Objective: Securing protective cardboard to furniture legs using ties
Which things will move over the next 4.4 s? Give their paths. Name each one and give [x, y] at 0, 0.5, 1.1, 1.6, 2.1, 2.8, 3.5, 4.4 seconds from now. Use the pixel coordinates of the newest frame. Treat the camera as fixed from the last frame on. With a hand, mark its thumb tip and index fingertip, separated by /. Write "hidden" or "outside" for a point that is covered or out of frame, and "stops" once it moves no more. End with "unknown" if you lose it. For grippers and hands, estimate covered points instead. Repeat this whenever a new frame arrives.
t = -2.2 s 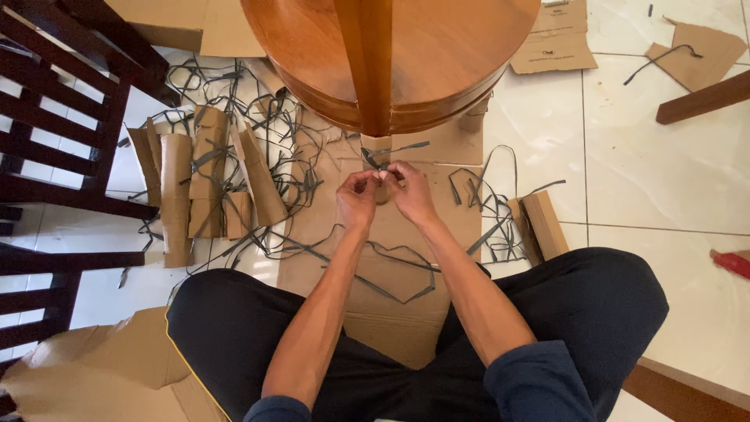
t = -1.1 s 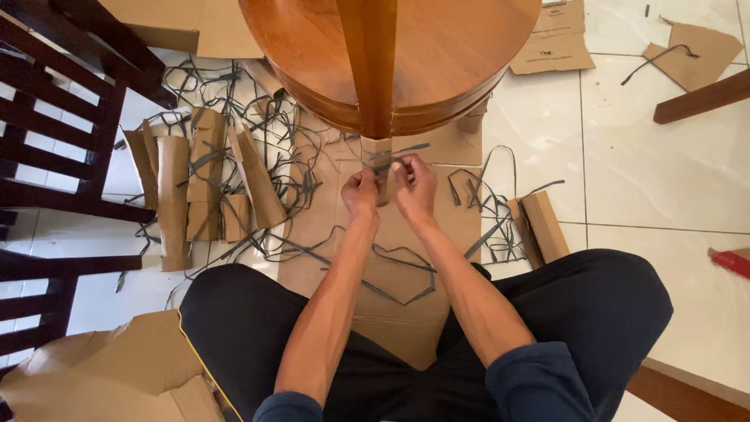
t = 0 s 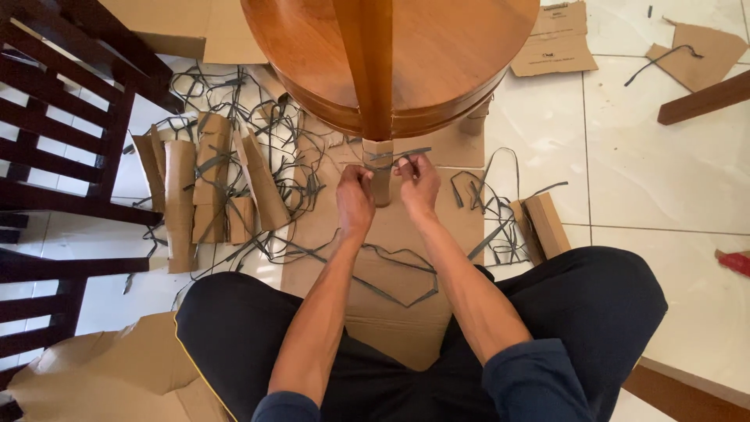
thin dark gray tie strip: hidden hidden [304, 244] [295, 252] [268, 183] [305, 192] [385, 210] [381, 180]
left hand: [370, 173]/[368, 175] [373, 182]/[370, 174] [335, 236]/[328, 223] [324, 247]/[309, 237] [266, 177]/[270, 177] [287, 191]/[292, 182] [374, 206]/[367, 188] [381, 183]/[369, 169]
right hand: [404, 161]/[401, 163] [397, 173]/[400, 161] [376, 178]/[392, 171] [373, 219]/[387, 207] [352, 218]/[349, 212] [336, 199]/[329, 188] [408, 207]/[401, 213] [392, 163]/[385, 158]

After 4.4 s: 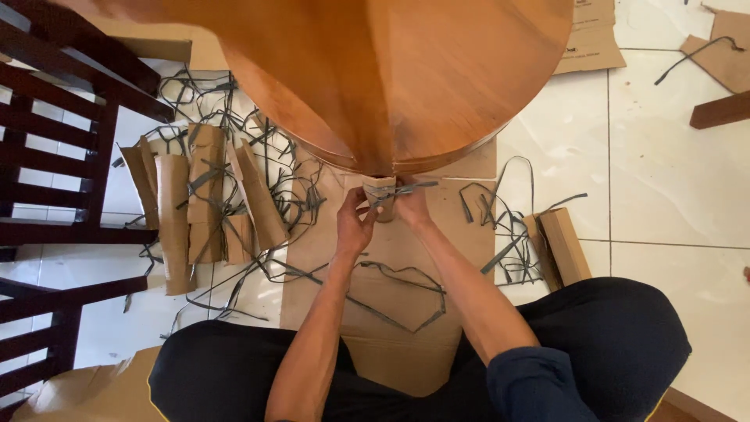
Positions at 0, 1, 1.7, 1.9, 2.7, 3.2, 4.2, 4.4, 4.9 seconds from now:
thin dark gray tie strip: [382, 204] [378, 211] [378, 209] [378, 209] [397, 210] [385, 239] [389, 226] [387, 227] [390, 218]
left hand: [382, 207]/[369, 192] [361, 202]/[372, 188] [363, 195]/[371, 190] [363, 193]/[369, 191] [363, 210]/[367, 212] [379, 216]/[379, 216] [387, 219]/[386, 223] stops
right hand: [394, 181]/[387, 175] [379, 214]/[377, 189] [379, 214]/[382, 186] [381, 211]/[384, 183] [407, 218]/[404, 225] [399, 232]/[390, 238] [394, 222]/[395, 214] stops

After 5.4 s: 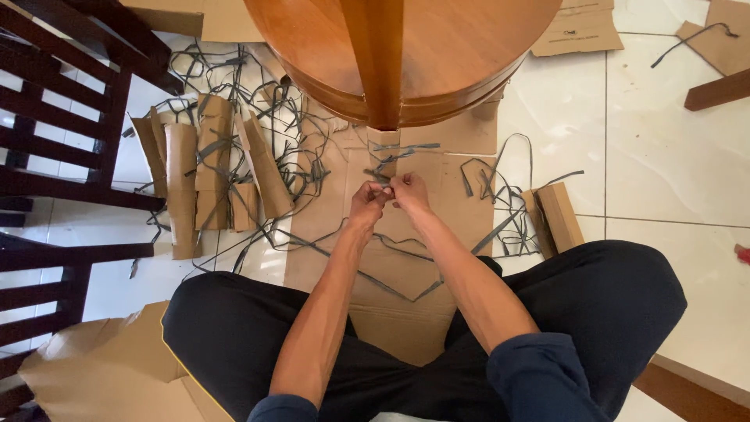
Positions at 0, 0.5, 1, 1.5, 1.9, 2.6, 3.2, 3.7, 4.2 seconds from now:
thin dark gray tie strip: [382, 179] [382, 181] [394, 188] [397, 187] [402, 177] [401, 176] [390, 180] [391, 183] [393, 193]
right hand: [395, 180]/[396, 181] [396, 181]/[399, 176] [408, 180]/[413, 179] [418, 177]/[423, 179] [422, 179]/[428, 178] [430, 167]/[442, 147] [398, 183]/[398, 181] [405, 177]/[403, 176] [407, 175]/[408, 177]

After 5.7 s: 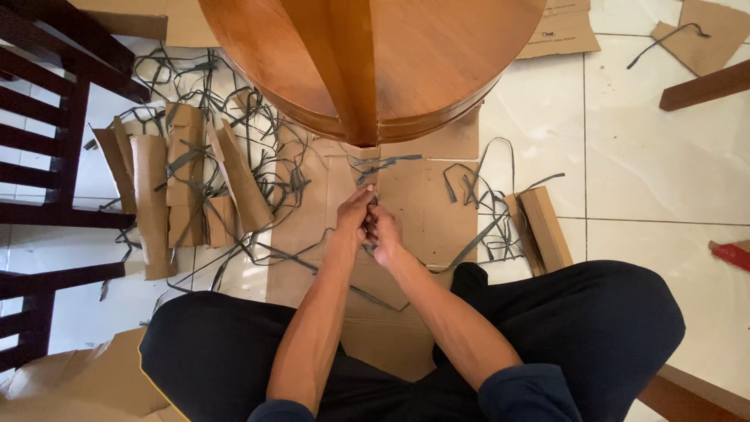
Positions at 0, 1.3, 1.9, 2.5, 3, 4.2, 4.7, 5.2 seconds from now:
thin dark gray tie strip: [371, 204] [378, 190] [376, 187] [377, 187] [380, 177] stops
long dark gray tie strip: [195, 217] [195, 217] [195, 217] [195, 217] [195, 217] [204, 220] [169, 206] [142, 217]
left hand: [370, 188]/[368, 190] [372, 192]/[369, 187] [372, 194]/[370, 192] [354, 190]/[355, 188] [335, 237]/[323, 228] [217, 223]/[218, 220] [165, 192]/[153, 180] [113, 187]/[112, 168]
right hand: [379, 199]/[377, 209] [376, 192]/[374, 198] [381, 186]/[378, 194] [401, 178]/[397, 183] [382, 232]/[380, 231] [250, 220]/[238, 217] [280, 227]/[273, 224] [307, 254]/[303, 250]

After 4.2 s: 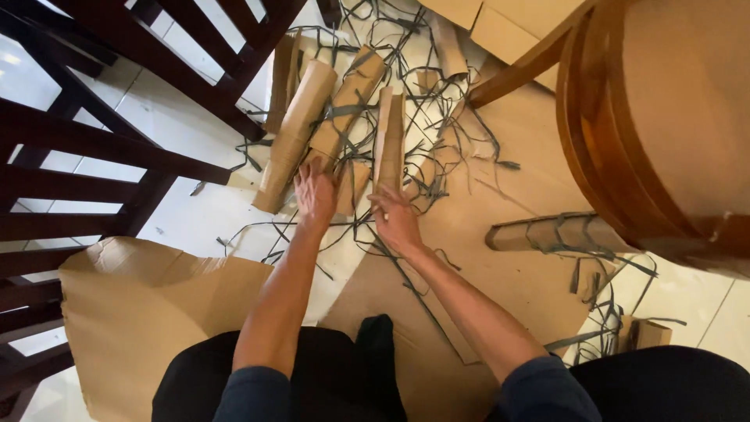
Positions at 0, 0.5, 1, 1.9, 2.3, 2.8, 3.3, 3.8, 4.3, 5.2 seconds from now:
long dark gray tie strip: [327, 182] [333, 165] [327, 178] [348, 178] [387, 149] [494, 289] [472, 232] [424, 224] [444, 257] [478, 312]
crinkled dark gray tie strip: hidden hidden hidden hidden hidden hidden hidden hidden [445, 121] [441, 148]
left hand: [331, 186]/[331, 184] [330, 146]/[321, 127] [316, 130]/[317, 107] [341, 156]/[332, 145] [388, 105]/[396, 90] [489, 253]/[492, 238] [413, 196]/[418, 179] [381, 178]/[384, 166] [442, 233]/[452, 221] [421, 185]/[432, 176]
right hand: [378, 209]/[367, 199] [407, 233]/[399, 225] [433, 280]/[427, 272] [437, 282]/[428, 275] [443, 286]/[434, 277] [527, 297]/[609, 257] [510, 253]/[490, 264] [435, 169]/[439, 171] [433, 141]/[451, 119] [442, 133]/[448, 129]

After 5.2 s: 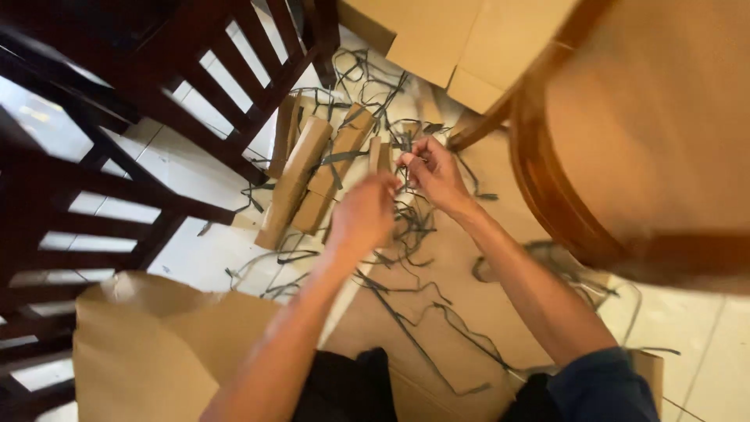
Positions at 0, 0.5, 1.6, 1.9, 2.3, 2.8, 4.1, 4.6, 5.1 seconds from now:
crinkled dark gray tie strip: [404, 168] [417, 192] [458, 277] [469, 295] [491, 258] [476, 255] [468, 264] [470, 272] [458, 290]
left hand: [387, 194]/[397, 189] [395, 143]/[412, 147] [457, 294]/[445, 285] [427, 300]/[424, 297] [472, 270]/[465, 229] [478, 261]/[480, 240] [452, 261]/[449, 261] [456, 274]/[455, 274] [454, 280]/[451, 279]
right hand: [404, 155]/[409, 153] [418, 198]/[425, 193] [483, 265]/[470, 263] [493, 296]/[494, 295] [505, 275]/[506, 274] [480, 233]/[477, 232] [472, 279]/[486, 270] [479, 269]/[489, 271] [472, 282]/[470, 281]

